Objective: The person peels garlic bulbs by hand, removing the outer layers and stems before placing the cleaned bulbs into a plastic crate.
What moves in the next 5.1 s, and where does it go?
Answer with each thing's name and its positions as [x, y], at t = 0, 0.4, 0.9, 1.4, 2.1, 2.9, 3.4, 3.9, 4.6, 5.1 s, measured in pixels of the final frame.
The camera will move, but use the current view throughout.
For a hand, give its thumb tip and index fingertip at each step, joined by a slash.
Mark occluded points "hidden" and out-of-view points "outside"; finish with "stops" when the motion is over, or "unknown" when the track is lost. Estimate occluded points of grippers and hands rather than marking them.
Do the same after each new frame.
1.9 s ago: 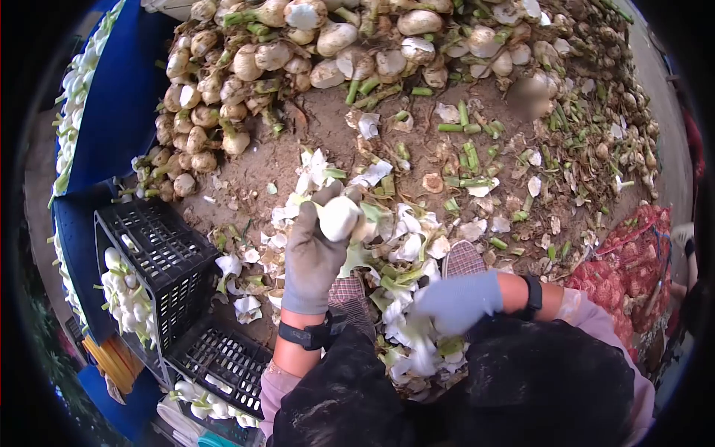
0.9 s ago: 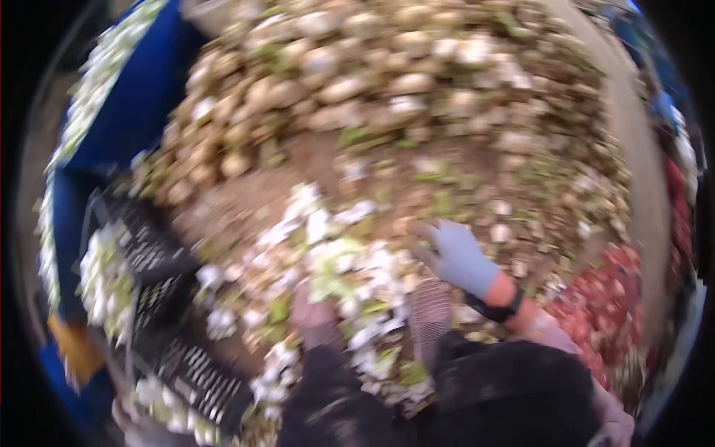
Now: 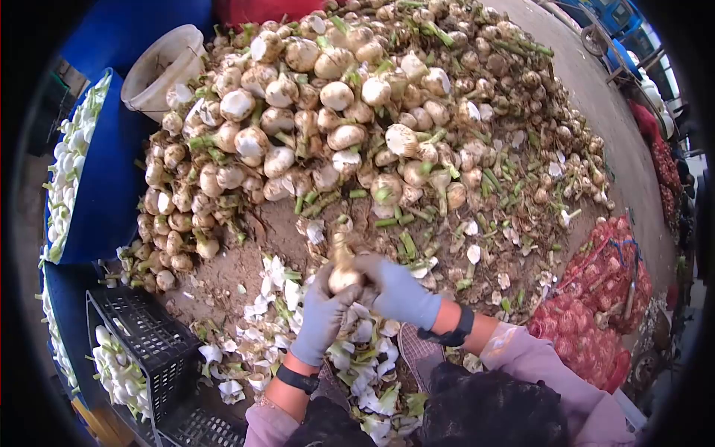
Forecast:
garlic bulb: [344, 278] [336, 317] [314, 307] [317, 320] [105, 371] hidden hidden hidden hidden hidden
garlic bulb: [385, 190] [385, 190] [385, 190] [385, 190] [385, 190] [324, 319] [306, 307] [314, 334] [272, 330] hidden
garlic bulb: [455, 196] [455, 196] [455, 196] [455, 196] [455, 196] [455, 196] [455, 196] [455, 196] [455, 196] [399, 257]
left hand: [356, 286]/[342, 260] [347, 331]/[335, 291] [317, 315]/[313, 291] [303, 317]/[301, 301] [130, 377]/[121, 355] [338, 331]/[313, 300] [309, 319]/[299, 287] [304, 317]/[309, 313] [249, 316]/[273, 303] outside
right hand: [362, 276]/[360, 253] [345, 303]/[352, 311] [333, 309]/[329, 302] [346, 313]/[333, 309] [343, 284]/[337, 273] [329, 303]/[339, 308] [329, 307]/[328, 304] [340, 324]/[331, 314] [301, 336]/[299, 317] [430, 210]/[420, 193]

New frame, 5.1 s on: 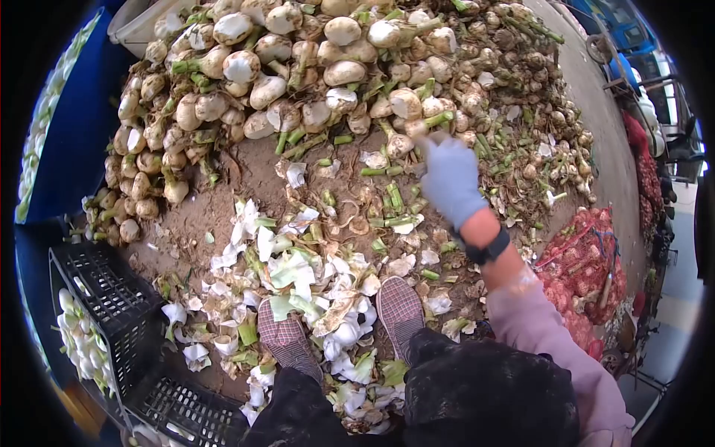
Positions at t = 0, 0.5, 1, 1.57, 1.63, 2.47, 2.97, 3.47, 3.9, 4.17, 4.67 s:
garlic bulb: [376, 217] [317, 268] [302, 275] [285, 274] [295, 285] [233, 286] hidden hidden hidden hidden hidden
garlic bulb: [399, 145] [399, 145] [399, 145] [399, 145] [399, 145] [399, 145] [399, 145] [289, 258] [299, 274] stops
left hand: [135, 430]/[129, 432] [335, 288]/[297, 242] [317, 299]/[288, 249] [274, 268]/[263, 246] [268, 263]/[263, 247] [197, 284]/[211, 265] outside/[114, 439] [315, 268]/[294, 234] [314, 286]/[294, 249] [310, 286]/[291, 250] [308, 299]/[291, 256]
right hand: [426, 160]/[418, 141] [331, 277]/[322, 240] [316, 265]/[319, 262] [315, 283]/[309, 273] [316, 291]/[308, 281] [363, 314]/[342, 292] [369, 273]/[353, 273] [324, 242]/[315, 226] [318, 261]/[318, 265] [312, 261]/[315, 269] [308, 264]/[314, 278]

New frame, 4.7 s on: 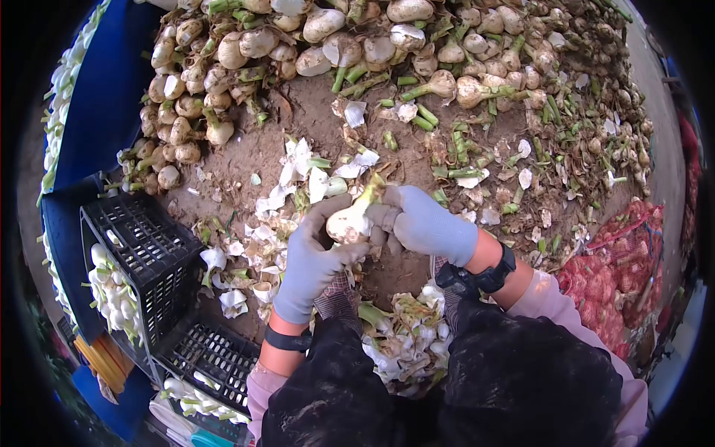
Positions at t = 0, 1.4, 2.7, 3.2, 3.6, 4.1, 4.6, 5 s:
garlic bulb: [347, 225] [257, 264] hidden hidden hidden hidden hidden hidden
garlic bulb: [442, 84] [442, 84] [350, 226] [355, 225] [329, 254] [285, 244] [227, 259] [92, 318]
left hand: [362, 250]/[346, 201] [239, 271]/[245, 250] [340, 239]/[347, 204] [319, 227]/[308, 196] [294, 246]/[316, 231] [240, 239]/[264, 224] [176, 278]/[182, 263] [99, 304]/[98, 303]
right hand: [366, 210]/[371, 227] [424, 250]/[409, 245] [381, 210]/[381, 211] [360, 240]/[350, 228] [371, 250]/[354, 238] [308, 249]/[296, 226] [317, 243]/[300, 240] [366, 227]/[346, 227]

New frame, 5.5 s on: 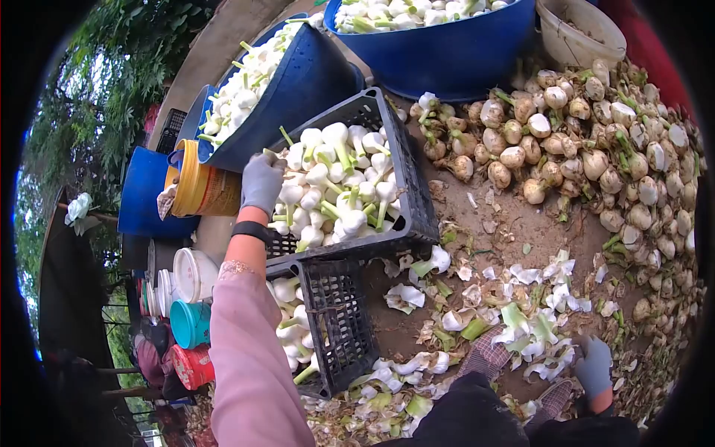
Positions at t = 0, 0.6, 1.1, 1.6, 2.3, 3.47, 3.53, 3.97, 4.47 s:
garlic bulb: [641, 310] [641, 310] [641, 310] [624, 311] [575, 334] [573, 321] [563, 326] [568, 343] [483, 239]
left hand: [290, 161]/[282, 162] [275, 168]/[272, 170] [469, 334]/[480, 322] [598, 336]/[618, 304] [590, 352]/[597, 322] [592, 343]/[589, 315] [587, 348]/[591, 320] [591, 325]/[593, 330] [454, 244]/[504, 207]
right hand: [579, 349]/[578, 344] [573, 361]/[572, 357] [556, 375]/[563, 359] [636, 321]/[642, 304] [599, 345]/[594, 346] [575, 348]/[574, 340] [570, 349]/[568, 341] [586, 348]/[588, 347] [622, 335]/[626, 320]

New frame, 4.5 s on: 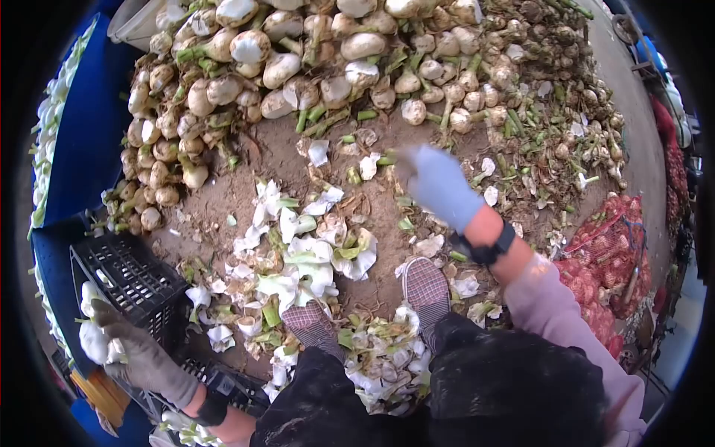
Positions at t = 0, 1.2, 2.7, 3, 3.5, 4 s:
garlic bulb: [413, 111] [335, 240] [304, 256] [234, 244] hidden hidden
left hand: [101, 350]/[96, 298] [327, 244]/[325, 219] [279, 231]/[308, 221] [217, 252]/[223, 231] [298, 229]/[296, 207] [385, 329]/[389, 320]
right hand: [407, 176]/[395, 158] [352, 227]/[355, 223] [375, 299]/[370, 289] [387, 293]/[379, 282] [468, 127]/[464, 117] [450, 139]/[449, 116]

